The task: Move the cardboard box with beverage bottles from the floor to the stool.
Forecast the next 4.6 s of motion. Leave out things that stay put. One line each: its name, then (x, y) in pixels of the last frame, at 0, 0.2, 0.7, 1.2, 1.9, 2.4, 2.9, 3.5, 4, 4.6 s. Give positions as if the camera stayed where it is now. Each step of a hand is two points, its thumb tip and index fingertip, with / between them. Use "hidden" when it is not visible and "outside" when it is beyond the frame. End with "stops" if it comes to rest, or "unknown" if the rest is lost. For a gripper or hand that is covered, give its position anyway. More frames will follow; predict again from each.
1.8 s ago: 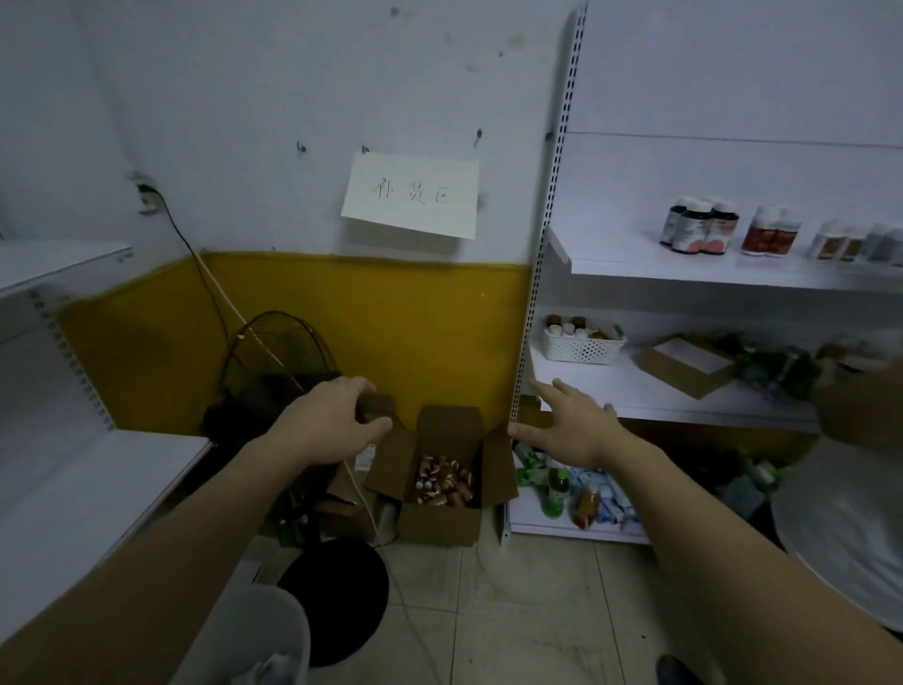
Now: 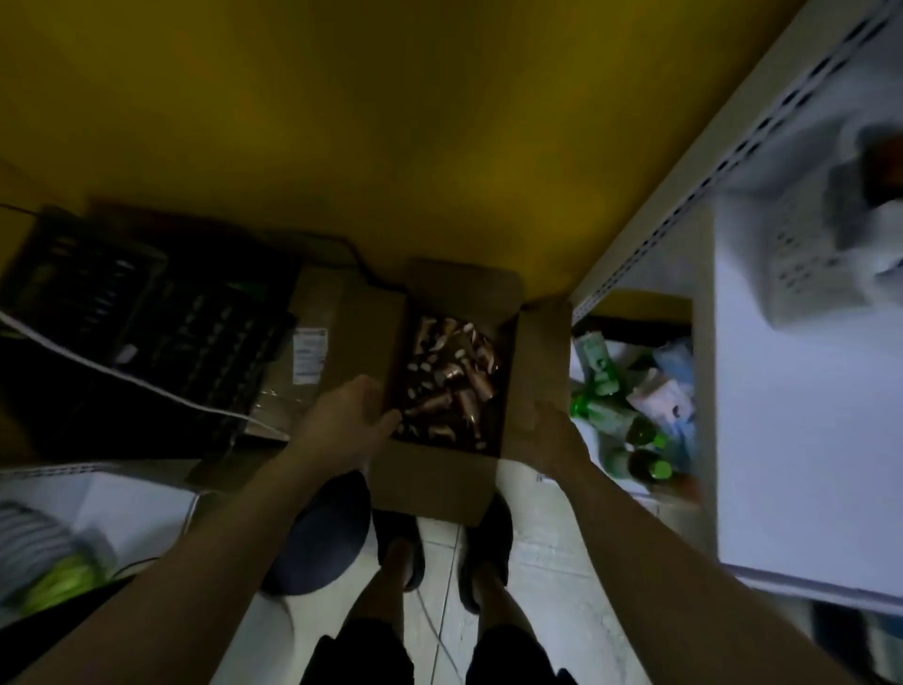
open cardboard box: (449, 388) (449, 388) (449, 388) (446, 385) (448, 385) (451, 383) (448, 396) (401, 413) (344, 473) outside
left hand: (398, 410)/(384, 390) (433, 404)/(427, 395) (437, 408)/(433, 396) (380, 383)/(377, 385) (388, 367)/(378, 370) (393, 369)/(378, 374) (373, 362)/(360, 364) (215, 335)/(195, 353) outside unknown
right hand: (513, 433)/(530, 422) (502, 424)/(540, 411) (523, 411)/(555, 409) (472, 398)/(488, 418) (489, 396)/(503, 414) (505, 400)/(511, 407) (523, 400)/(531, 402) (536, 387)/(548, 402) (596, 409)/(667, 478) unknown

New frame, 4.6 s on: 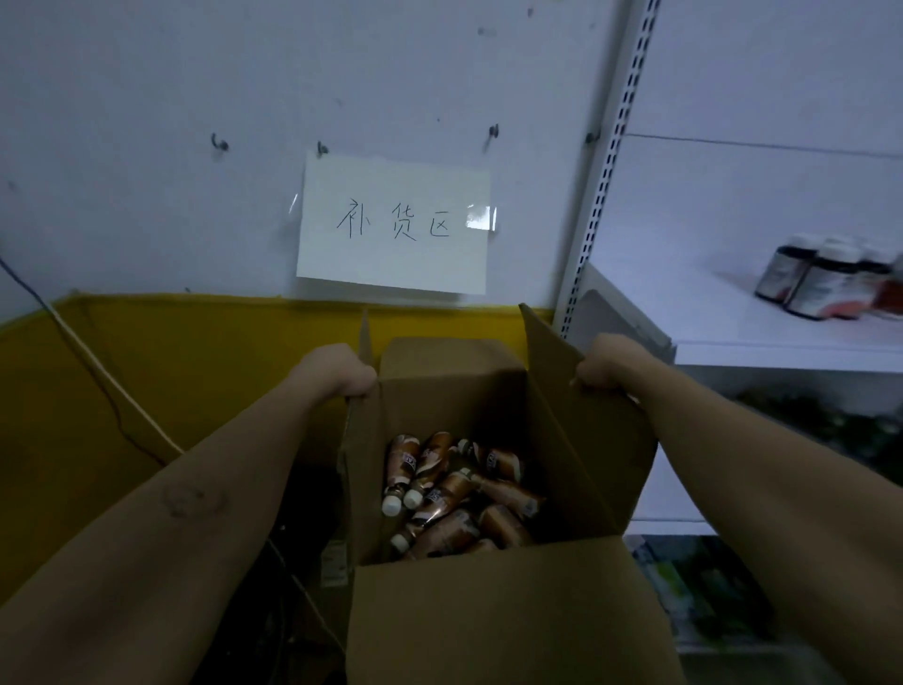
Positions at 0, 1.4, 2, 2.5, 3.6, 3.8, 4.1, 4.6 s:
open cardboard box: (473, 487) outside hidden hidden hidden hidden hidden hidden
left hand: (364, 383)/(351, 391) outside unknown
right hand: (574, 382)/(591, 377) outside unknown

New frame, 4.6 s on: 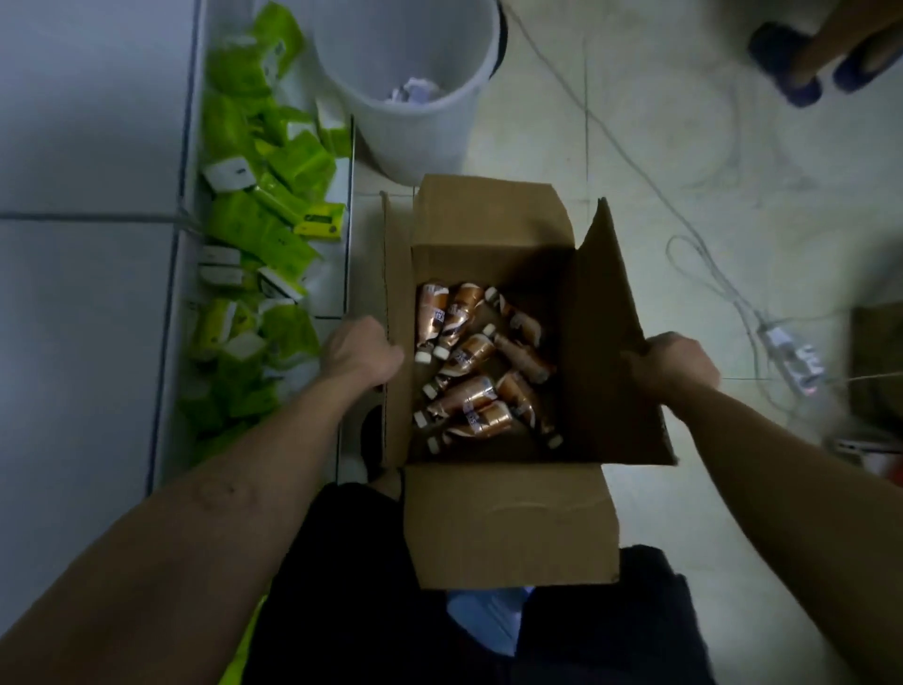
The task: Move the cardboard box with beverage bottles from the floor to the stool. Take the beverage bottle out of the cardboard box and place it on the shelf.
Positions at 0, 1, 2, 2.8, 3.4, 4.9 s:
open cardboard box: (494, 374) (477, 395) (481, 379) stops
brown Nescafe bottle: (460, 400) (460, 400) (460, 400) (461, 401) (442, 408) outside
brown Nescafe bottle: (525, 404) (525, 404) (525, 404) (496, 401) (509, 402) outside
left hand: (398, 345)/(381, 362) (405, 389)/(386, 391) (463, 428)/(453, 409) (447, 426)/(441, 395) (458, 414)/(450, 399) outside
right hand: (626, 351)/(641, 364) (560, 419)/(572, 427) (508, 435)/(530, 403) (493, 434)/(509, 415) (500, 402)/(510, 395) outside

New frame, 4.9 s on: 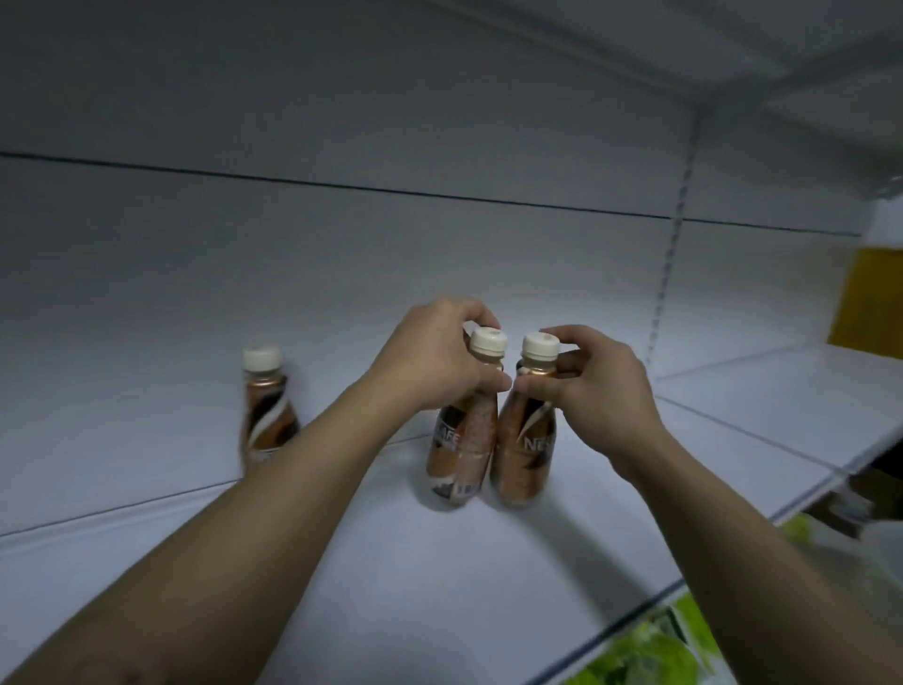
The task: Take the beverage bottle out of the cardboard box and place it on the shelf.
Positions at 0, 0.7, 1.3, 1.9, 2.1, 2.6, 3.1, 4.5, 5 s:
brown Nescafe bottle: (463, 424) (332, 433) (329, 445) (320, 413) stops
brown Nescafe bottle: (526, 424) (371, 406) (372, 410) (388, 410) stops
left hand: (520, 383)/(504, 331) (338, 368)/(330, 328) (326, 361)/(325, 332) (568, 447)/(548, 381) (818, 624)/(778, 524) outside outside outside outside
right hand: (516, 386)/(536, 340) (378, 378)/(381, 335) (368, 416)/(385, 376) (559, 460)/(597, 379) (830, 629)/(884, 517) outside outside outside outside

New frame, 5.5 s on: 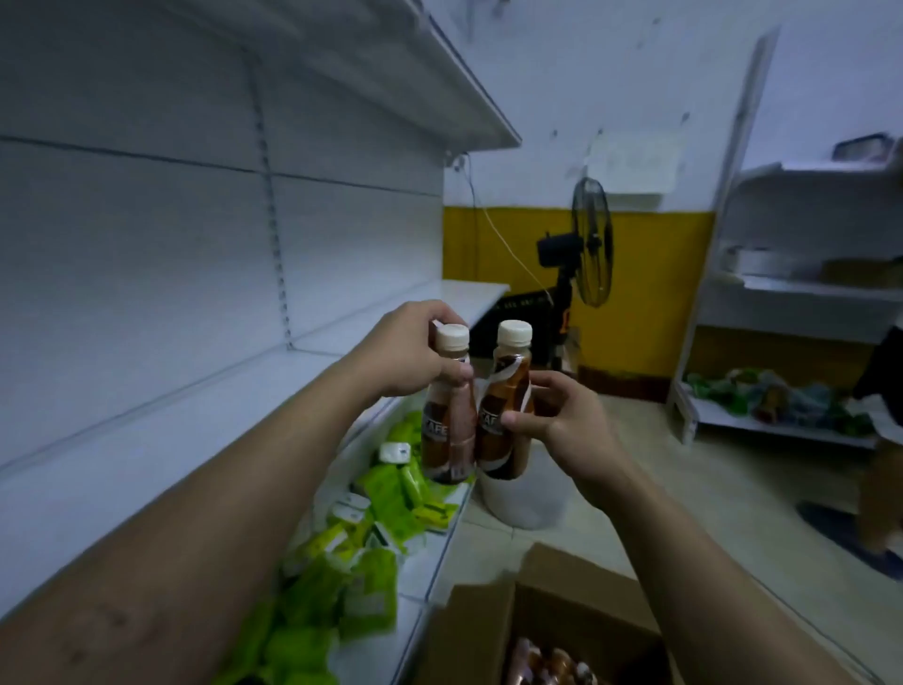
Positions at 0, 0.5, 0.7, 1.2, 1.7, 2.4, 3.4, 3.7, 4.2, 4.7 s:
brown Nescafe bottle: (449, 410) (100, 422) (24, 435) outside outside outside hidden hidden hidden hidden
brown Nescafe bottle: (505, 403) (169, 396) (100, 408) outside outside outside hidden hidden hidden hidden
left hand: (472, 379)/(465, 338) (116, 369)/(128, 315) (26, 375)/(41, 320) outside outside outside (531, 517)/(516, 469) (584, 588)/(569, 545) (577, 682)/(562, 642) outside
right hand: (502, 422)/(509, 382) (167, 420)/(188, 373) (105, 434)/(115, 387) outside outside outside/(16, 359) (522, 518)/(547, 437) (599, 604)/(620, 537) outside/(627, 665) outside

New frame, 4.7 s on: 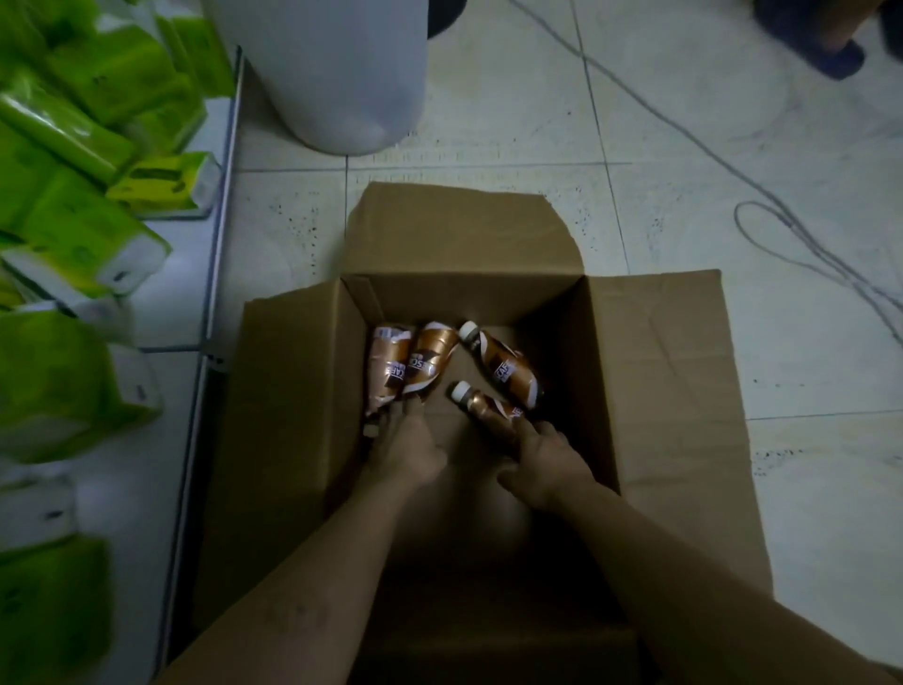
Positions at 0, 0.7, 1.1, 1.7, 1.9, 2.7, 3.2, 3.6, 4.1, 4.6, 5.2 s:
brown Nescafe bottle: (427, 359) (434, 365) (447, 381) (315, 328) hidden hidden hidden hidden hidden hidden hidden
brown Nescafe bottle: (490, 414) (485, 414) (510, 404) (596, 373) hidden hidden hidden hidden hidden hidden hidden
left hand: (441, 450)/(415, 392) (450, 409)/(422, 405) (450, 377)/(423, 369) unknown
right hand: (498, 469)/(514, 410) (504, 447)/(517, 411) (500, 446)/(534, 430) (475, 534)/(567, 409) unknown

